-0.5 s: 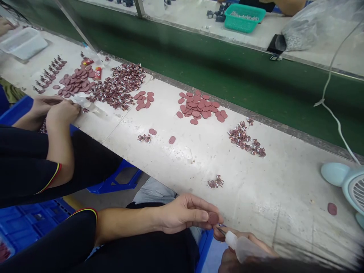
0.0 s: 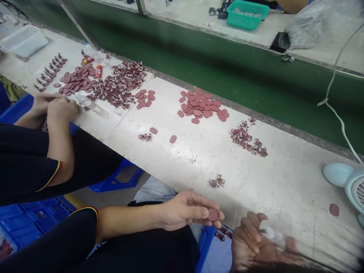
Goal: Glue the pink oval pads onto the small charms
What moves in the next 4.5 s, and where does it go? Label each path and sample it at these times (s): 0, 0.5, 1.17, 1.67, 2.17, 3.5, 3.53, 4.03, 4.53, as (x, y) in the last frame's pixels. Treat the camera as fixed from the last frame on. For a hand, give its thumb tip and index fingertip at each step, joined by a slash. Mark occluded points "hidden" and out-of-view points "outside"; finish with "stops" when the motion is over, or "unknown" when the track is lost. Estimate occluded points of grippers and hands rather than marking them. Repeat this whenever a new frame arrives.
clear glue bottle: (276, 237) (274, 222) stops
pink oval pad: (213, 215) (199, 198) (202, 201) (210, 215) (212, 214) (235, 256) (234, 255) (231, 245) (232, 244)
small metal charm: hidden hidden (227, 208) (216, 216) (218, 214) (235, 256) (234, 255) (231, 245) (232, 244)
pink oval pad: (173, 139) (173, 139) (173, 139) (173, 139) (173, 139) (175, 140) (176, 140) (183, 146) (190, 179)
left hand: (209, 214)/(217, 209) (196, 197)/(203, 195) (202, 203)/(208, 197) (208, 221)/(212, 208) (212, 217)/(208, 218) (173, 143)/(174, 139) (173, 143)/(174, 139) (182, 143)/(180, 141) (190, 179)/(181, 173)
right hand: (281, 230)/(251, 216) (226, 194)/(223, 191) (225, 205)/(225, 202) (214, 219)/(214, 212) (215, 217)/(214, 211) (235, 256)/(236, 259) (233, 253)/(234, 256) (230, 242)/(230, 246) (256, 251)/(251, 252)

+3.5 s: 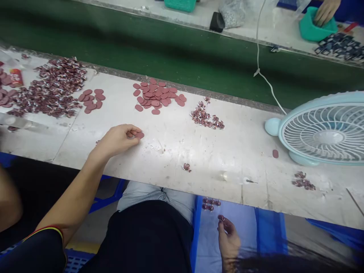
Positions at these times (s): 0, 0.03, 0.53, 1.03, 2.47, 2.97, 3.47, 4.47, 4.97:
clear glue bottle: (234, 177) (234, 177) (234, 177) (234, 177) hidden hidden (242, 181) (235, 172) (235, 172)
pink oval pad: (221, 218) (220, 217) (217, 211) (215, 209) hidden hidden hidden hidden hidden
small metal charm: (221, 218) (220, 217) (217, 211) (215, 209) hidden hidden hidden hidden hidden
pink oval pad: (139, 136) (140, 136) (143, 139) (153, 167) (180, 194) (178, 192) (173, 191) (157, 178) (161, 179)
left hand: (139, 140)/(141, 135) (140, 140)/(141, 136) (143, 136)/(143, 135) (157, 167)/(151, 166) (182, 196)/(191, 188) (181, 195)/(191, 188) (177, 194)/(186, 186) (163, 178)/(169, 174) (167, 182)/(173, 176)
right hand: (221, 217)/(223, 220) (220, 216)/(221, 218) (216, 209)/(217, 212) (232, 206)/(230, 209) unknown

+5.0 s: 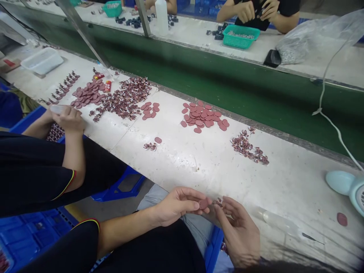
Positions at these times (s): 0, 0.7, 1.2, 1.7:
pink oval pad: (203, 204) (212, 216) (221, 222) hidden
small metal charm: (219, 202) (218, 216) (227, 223) hidden
left hand: (203, 207)/(205, 200) (213, 225)/(206, 219) (223, 230)/(216, 226) (207, 191)/(205, 192)
right hand: (215, 202)/(218, 202) (214, 217)/(214, 215) (223, 227)/(224, 222) unknown

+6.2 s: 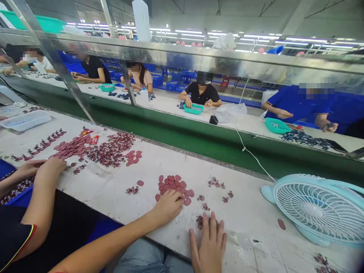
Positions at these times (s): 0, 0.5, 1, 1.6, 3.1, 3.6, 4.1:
clear glue bottle: (239, 240) (245, 242) (241, 251) (231, 250) hidden hidden (251, 246)
bunch of small charms: (205, 222) (209, 229) stops
pink oval pad: hidden hidden (194, 242) (191, 244) (194, 248) (193, 247) (183, 237)
left hand: (179, 206)/(183, 205) (179, 205)/(186, 204) (191, 231)/(197, 237) (192, 241)/(198, 238) (191, 247)/(200, 245) (190, 245)/(198, 242) (183, 236)/(187, 234)
right hand: (194, 229)/(202, 215) (252, 248)/(242, 231) (244, 248)/(229, 246) (230, 246)/(225, 245) unknown

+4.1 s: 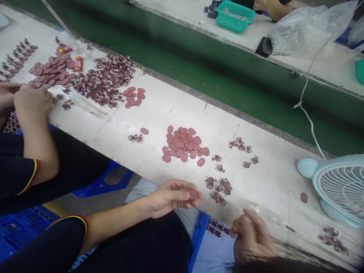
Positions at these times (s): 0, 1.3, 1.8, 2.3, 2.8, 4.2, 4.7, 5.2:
pink oval pad: (193, 195) (204, 219) (204, 215) (230, 241) (244, 255) (232, 238) (231, 236) (232, 235)
small metal charm: hidden (209, 220) (208, 215) (232, 241) (244, 255) (232, 238) (231, 236) (232, 235)
pink oval pad: (201, 162) (201, 162) (201, 162) (201, 162) (200, 163) (197, 174) stops
left hand: (193, 196)/(196, 191) (204, 223)/(197, 217) (206, 218)/(198, 217) (210, 198)/(210, 194) (198, 166)/(200, 166) (198, 176)/(197, 170) stops
right hand: (247, 217)/(238, 213) (206, 217)/(204, 215) (206, 215)/(204, 212) unknown

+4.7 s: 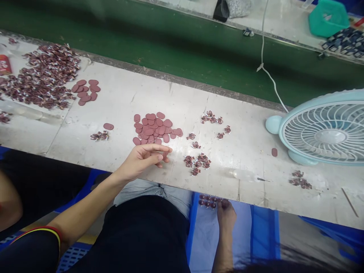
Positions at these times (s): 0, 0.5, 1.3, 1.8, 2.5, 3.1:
pink oval pad: (164, 154) (165, 153) (164, 153) (163, 154) (164, 154) (167, 165)
left hand: (167, 156)/(170, 151) (168, 155)/(170, 151) (167, 156)/(169, 151) (167, 156)/(169, 151) (167, 156)/(169, 151) (169, 166)/(171, 162)
right hand: (217, 199)/(220, 202) (219, 199)/(221, 202) (211, 198)/(213, 201) (212, 205)/(216, 208) (209, 203)/(212, 206) (240, 212)/(237, 220)

